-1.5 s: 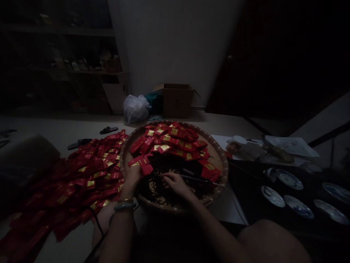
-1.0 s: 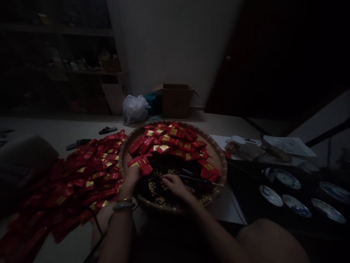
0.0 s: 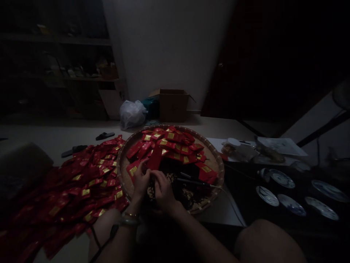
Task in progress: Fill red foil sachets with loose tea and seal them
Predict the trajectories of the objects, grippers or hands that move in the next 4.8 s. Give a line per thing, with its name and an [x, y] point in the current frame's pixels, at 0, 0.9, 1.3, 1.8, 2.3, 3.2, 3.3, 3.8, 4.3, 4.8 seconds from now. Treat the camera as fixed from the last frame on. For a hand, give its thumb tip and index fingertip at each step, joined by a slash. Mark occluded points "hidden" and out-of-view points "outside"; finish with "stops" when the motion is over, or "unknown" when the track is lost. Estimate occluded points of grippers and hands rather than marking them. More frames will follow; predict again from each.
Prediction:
red foil sachet: [155, 159] [158, 168] [164, 171] [163, 179] [162, 176] [162, 182] [159, 183] [156, 184] [151, 181] [152, 182]
left hand: [148, 170]/[148, 159] [163, 178]/[162, 163] [158, 174]/[156, 161] [168, 179]/[172, 179] [168, 180]/[171, 166] [162, 175]/[164, 176] [158, 174]/[159, 174] [150, 174]/[153, 172] [145, 171]/[147, 170] [146, 173]/[150, 171]
right hand: [155, 181]/[147, 172] [155, 176]/[158, 185] [163, 177]/[158, 171] [162, 189]/[164, 194] unknown

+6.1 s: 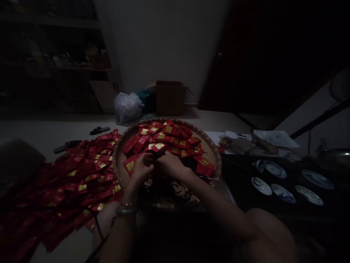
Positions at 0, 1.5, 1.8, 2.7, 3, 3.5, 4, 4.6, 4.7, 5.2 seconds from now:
red foil sachet: [156, 172] [156, 176] [157, 175] [156, 177] [159, 175] [160, 176] [161, 178] stops
left hand: [153, 165]/[153, 155] [153, 168]/[156, 163] [153, 168]/[156, 169] [148, 167]/[154, 166] [152, 168]/[157, 167] [153, 168]/[157, 167] [153, 169]/[156, 169] [155, 172]/[158, 172] stops

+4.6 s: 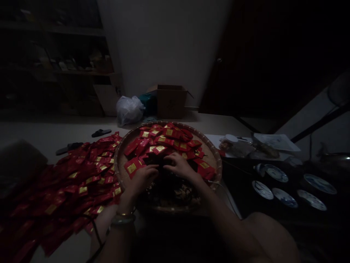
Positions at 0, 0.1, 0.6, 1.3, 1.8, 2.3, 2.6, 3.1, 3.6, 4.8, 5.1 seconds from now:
red foil sachet: [162, 180] [163, 181] [162, 181] [161, 182] [162, 184] [165, 185] [167, 188] [164, 186] [168, 168] [162, 183] [161, 181]
left hand: [156, 174]/[159, 175] [157, 175]/[160, 175] [157, 175]/[160, 175] [155, 171]/[158, 170] [159, 177]/[159, 171] [161, 176]/[162, 173] [163, 173]/[161, 175] [168, 175]/[166, 176] [168, 184]/[167, 180] [165, 170]/[164, 168] [169, 176]/[168, 172]
right hand: [165, 166]/[163, 160] [163, 170]/[160, 165] [171, 165]/[166, 164] [165, 172]/[163, 172] [164, 176]/[165, 170] [165, 175]/[168, 174] [166, 171]/[168, 170] [163, 172]/[166, 174] [177, 157]/[181, 161] [166, 166]/[170, 168] [165, 166]/[168, 168]

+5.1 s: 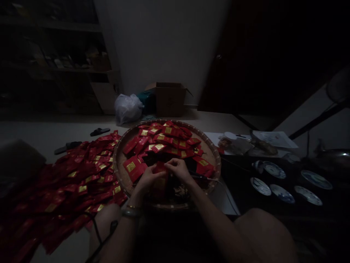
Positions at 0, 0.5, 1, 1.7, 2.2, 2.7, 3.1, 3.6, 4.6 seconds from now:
black handheld heat sealer: [195, 177] [195, 177] [188, 174] [186, 161] [176, 167] [176, 168] [175, 166] [175, 165] [181, 159]
left hand: [168, 174]/[167, 170] [168, 173]/[167, 168] [169, 177]/[167, 168] [168, 176]/[167, 170] [170, 181]/[170, 173] stops
right hand: [164, 164]/[167, 166] [167, 165]/[168, 165] [173, 164]/[172, 159] [183, 169]/[180, 157] [172, 170]/[167, 163] [174, 174]/[170, 161] [173, 169]/[168, 162] [172, 168]/[168, 162] [177, 164]/[175, 155]

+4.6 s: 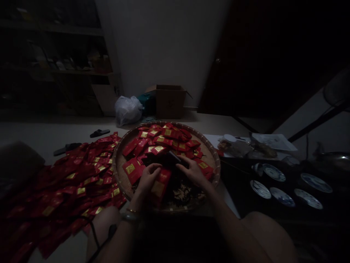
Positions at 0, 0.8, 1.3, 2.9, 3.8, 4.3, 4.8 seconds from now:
red foil sachet: [160, 185] [159, 184] [163, 184] [169, 152] hidden hidden hidden
red foil sachet: [135, 169] [135, 169] [135, 169] [135, 169] [136, 167] [160, 179] [163, 181]
black handheld heat sealer: [180, 161] [194, 180] stops
left hand: [162, 168]/[162, 167] [161, 166]/[162, 171] [161, 169]/[163, 170] [127, 163]/[123, 160] [131, 164]/[130, 161] [160, 170]/[161, 169] [161, 168]/[161, 168]
right hand: [176, 166]/[175, 158] [163, 170]/[162, 173] [167, 172]/[167, 171] [169, 146]/[168, 147] [150, 165]/[149, 168] [165, 164]/[162, 158] [167, 167]/[163, 159]

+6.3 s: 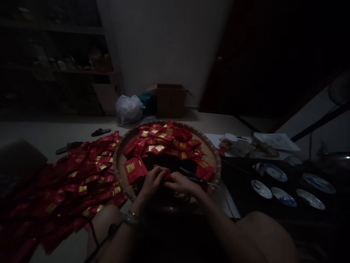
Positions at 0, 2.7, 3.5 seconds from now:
red foil sachet: [166, 178] [151, 173] [153, 174]
left hand: [165, 171]/[168, 173] [147, 161]/[150, 167] [149, 159]/[155, 169]
right hand: [164, 184]/[167, 189] [170, 177]/[165, 168] [159, 168]/[151, 159]

